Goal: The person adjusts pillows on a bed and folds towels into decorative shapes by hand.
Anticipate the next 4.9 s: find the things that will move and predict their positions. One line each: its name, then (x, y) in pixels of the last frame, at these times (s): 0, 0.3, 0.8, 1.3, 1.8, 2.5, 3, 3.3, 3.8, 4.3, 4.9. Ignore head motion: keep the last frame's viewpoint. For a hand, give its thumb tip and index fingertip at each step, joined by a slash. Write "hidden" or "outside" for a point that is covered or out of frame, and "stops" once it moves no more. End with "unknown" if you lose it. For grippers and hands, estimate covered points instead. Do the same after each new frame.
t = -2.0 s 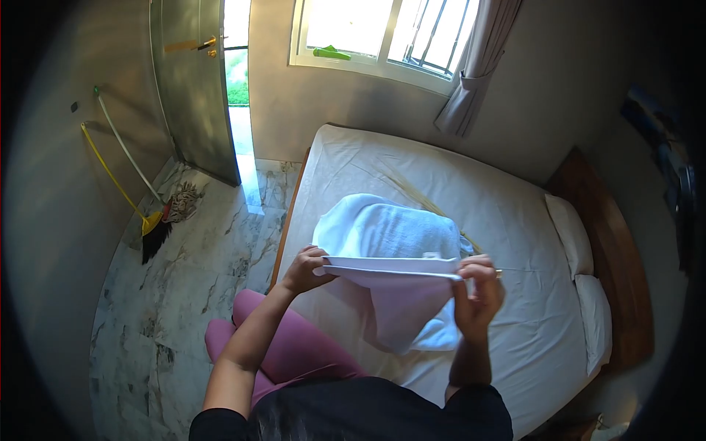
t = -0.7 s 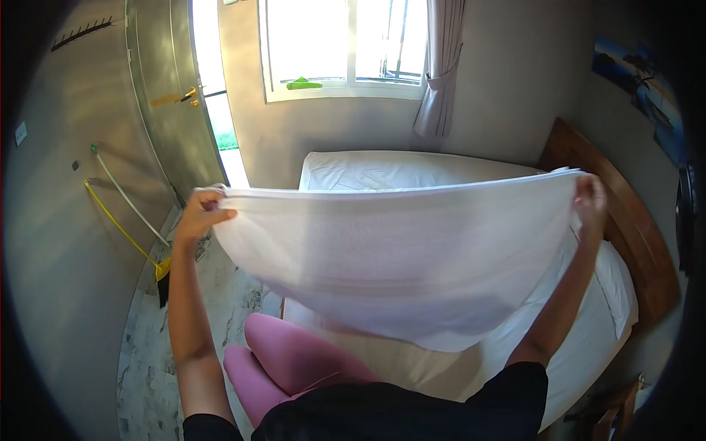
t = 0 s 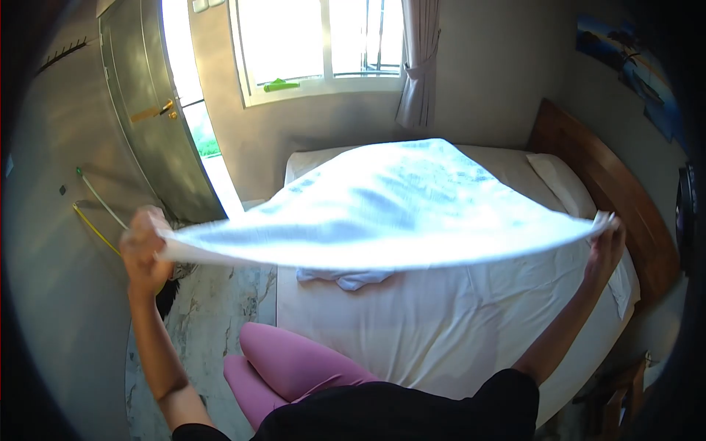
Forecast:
white bath towel: (392, 209) (368, 286) (369, 308) (365, 309) (370, 294) (367, 295) (369, 296) (420, 250) (424, 208) (365, 263) (367, 268)
left hand: (180, 245)/(164, 242) (224, 337)/(211, 333) (205, 369)/(201, 356) (242, 282)/(244, 275) (320, 270)/(322, 259) (333, 263)/(328, 258) (309, 277)/(301, 271) (343, 281)/(337, 274) (379, 318)/(385, 308) (333, 322)/(332, 323) (325, 318)/(317, 327)
right hand: (611, 228)/(610, 221) (538, 305)/(540, 305) (553, 324)/(555, 321) (495, 258)/(499, 261) (419, 263)/(420, 252) (410, 259)/(413, 254) (447, 248)/(449, 246) (537, 213)/(538, 200) (452, 114)/(450, 109) (403, 290)/(411, 275) (430, 299)/(431, 306)

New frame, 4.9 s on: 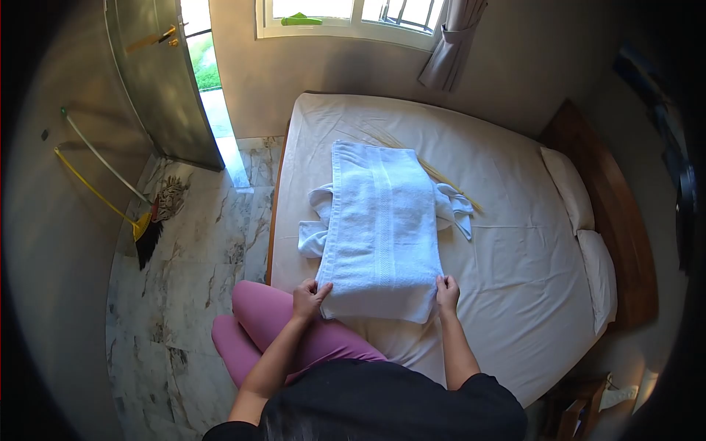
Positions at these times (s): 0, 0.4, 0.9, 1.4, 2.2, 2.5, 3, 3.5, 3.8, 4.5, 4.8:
white bath towel: (381, 234) (380, 239) (379, 242) (387, 236) (384, 235) (383, 237) (385, 247) (378, 258) stops
left hand: (330, 285)/(319, 294) (327, 288)/(321, 289) (326, 284)/(328, 280) (350, 261)/(357, 257) (344, 265)/(353, 262) (345, 264)/(353, 261) (326, 290)/(333, 288) (322, 310)/(322, 312) (320, 311)/(317, 312) (314, 320)/(324, 313) (315, 316)/(324, 311)
right hand: (438, 276)/(438, 283) (417, 304)/(426, 299) (393, 315)/(415, 295) (396, 314)/(404, 311) (413, 292)/(416, 289) (424, 294)/(429, 292) (442, 311)/(447, 307) (418, 341)/(414, 335) (395, 278)/(410, 258) (425, 321)/(422, 302) (414, 321)/(411, 304)

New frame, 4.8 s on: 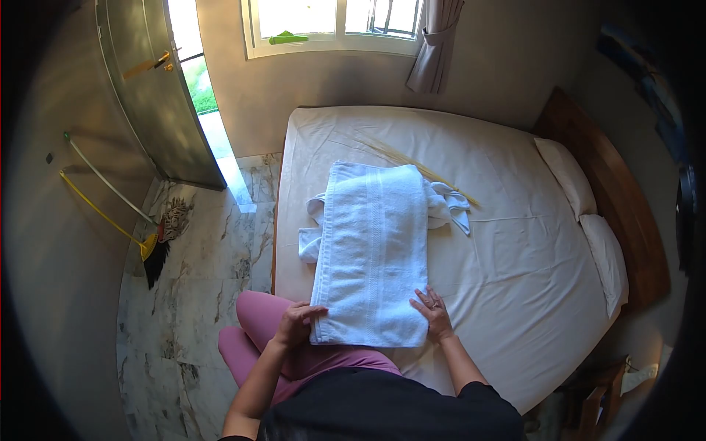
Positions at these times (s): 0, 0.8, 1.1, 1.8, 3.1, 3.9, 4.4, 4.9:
white bath towel: (373, 256) (377, 263) (374, 266) (373, 250) (370, 254) (374, 218) (374, 227) (375, 260)
left hand: (316, 316)/(325, 311) (311, 333)/(314, 323) (308, 325)/(318, 317) (323, 273)/(326, 270) (323, 293)/(310, 260) (334, 209)/(325, 191) (328, 255)/(326, 249) (325, 290)/(323, 282)
right hand: (417, 317)/(413, 300) (435, 324)/(428, 315) (434, 328)/(425, 326) (418, 279)/(417, 278) (422, 289)/(420, 283) (423, 197)/(426, 195) (418, 263)/(417, 264) (426, 293)/(426, 295)

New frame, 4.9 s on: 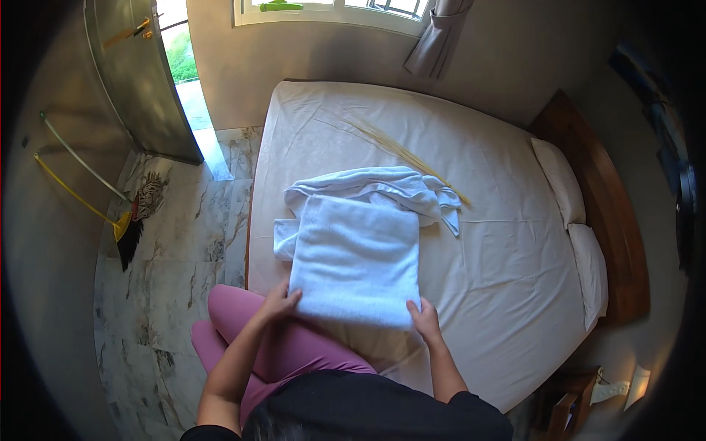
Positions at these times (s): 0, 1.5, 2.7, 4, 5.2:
white bath towel: (356, 261) (356, 273) (356, 292) (390, 213) (368, 277)
left hand: (300, 292)/(298, 281) (302, 294)/(284, 269) (304, 296)/(314, 291) (333, 203)/(333, 191) (335, 249)/(323, 227)
right hand: (408, 301)/(409, 301) (424, 296)/(428, 279) (412, 311)/(407, 299) (451, 227)/(452, 219) (410, 259)/(427, 244)

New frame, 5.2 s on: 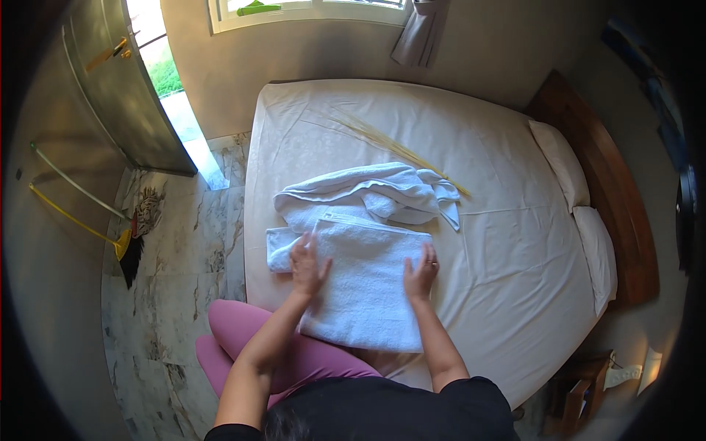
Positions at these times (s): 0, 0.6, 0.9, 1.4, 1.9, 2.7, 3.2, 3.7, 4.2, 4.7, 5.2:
white bath towel: (365, 282) (367, 279) (371, 275) (369, 280) (415, 238) (386, 284) (390, 284) (393, 294) (395, 289) (388, 278) (385, 284)
left hand: (328, 255)/(314, 235) (319, 217)/(314, 219) (356, 249)/(356, 223) (331, 246)/(318, 234) (331, 231)/(326, 212) (354, 235)/(350, 224) (351, 243)/(340, 250) (381, 277)/(375, 255) (371, 259)/(363, 242) (353, 227)/(343, 217) (381, 241)/(375, 225)
right hand: (409, 259)/(425, 243) (422, 235)/(428, 239) (377, 251)/(391, 227) (412, 251)/(418, 248) (492, 259)/(497, 248) (442, 241)/(444, 250) (446, 247)/(442, 244) (449, 265)/(440, 266) (452, 257)/(446, 254) (439, 243)/(441, 240) (419, 252)/(423, 238)

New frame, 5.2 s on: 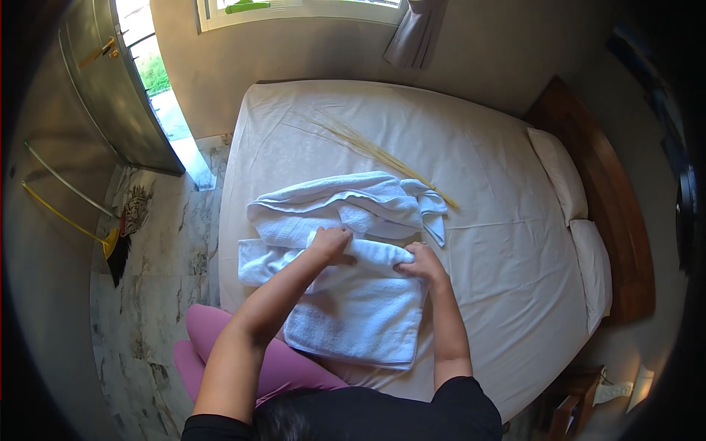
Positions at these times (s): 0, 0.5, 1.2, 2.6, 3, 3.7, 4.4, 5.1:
white bath towel: (359, 303) (357, 310) (338, 262) (429, 286) (414, 296) (396, 307) (390, 312) (387, 317)
left hand: (355, 259)/(349, 240) (359, 275)/(353, 258) (303, 261)/(313, 242) (397, 260)/(382, 238) (356, 333)/(364, 332) (377, 335)/(384, 310) (337, 335)/(323, 308) (326, 322)/(346, 312)
right hand: (396, 271)/(403, 255) (384, 274)/(389, 268) (378, 272)/(377, 254) (514, 263)/(523, 251) (456, 354)/(457, 349) (404, 315)/(424, 297) (444, 332)/(452, 319) (432, 345)/(427, 333)

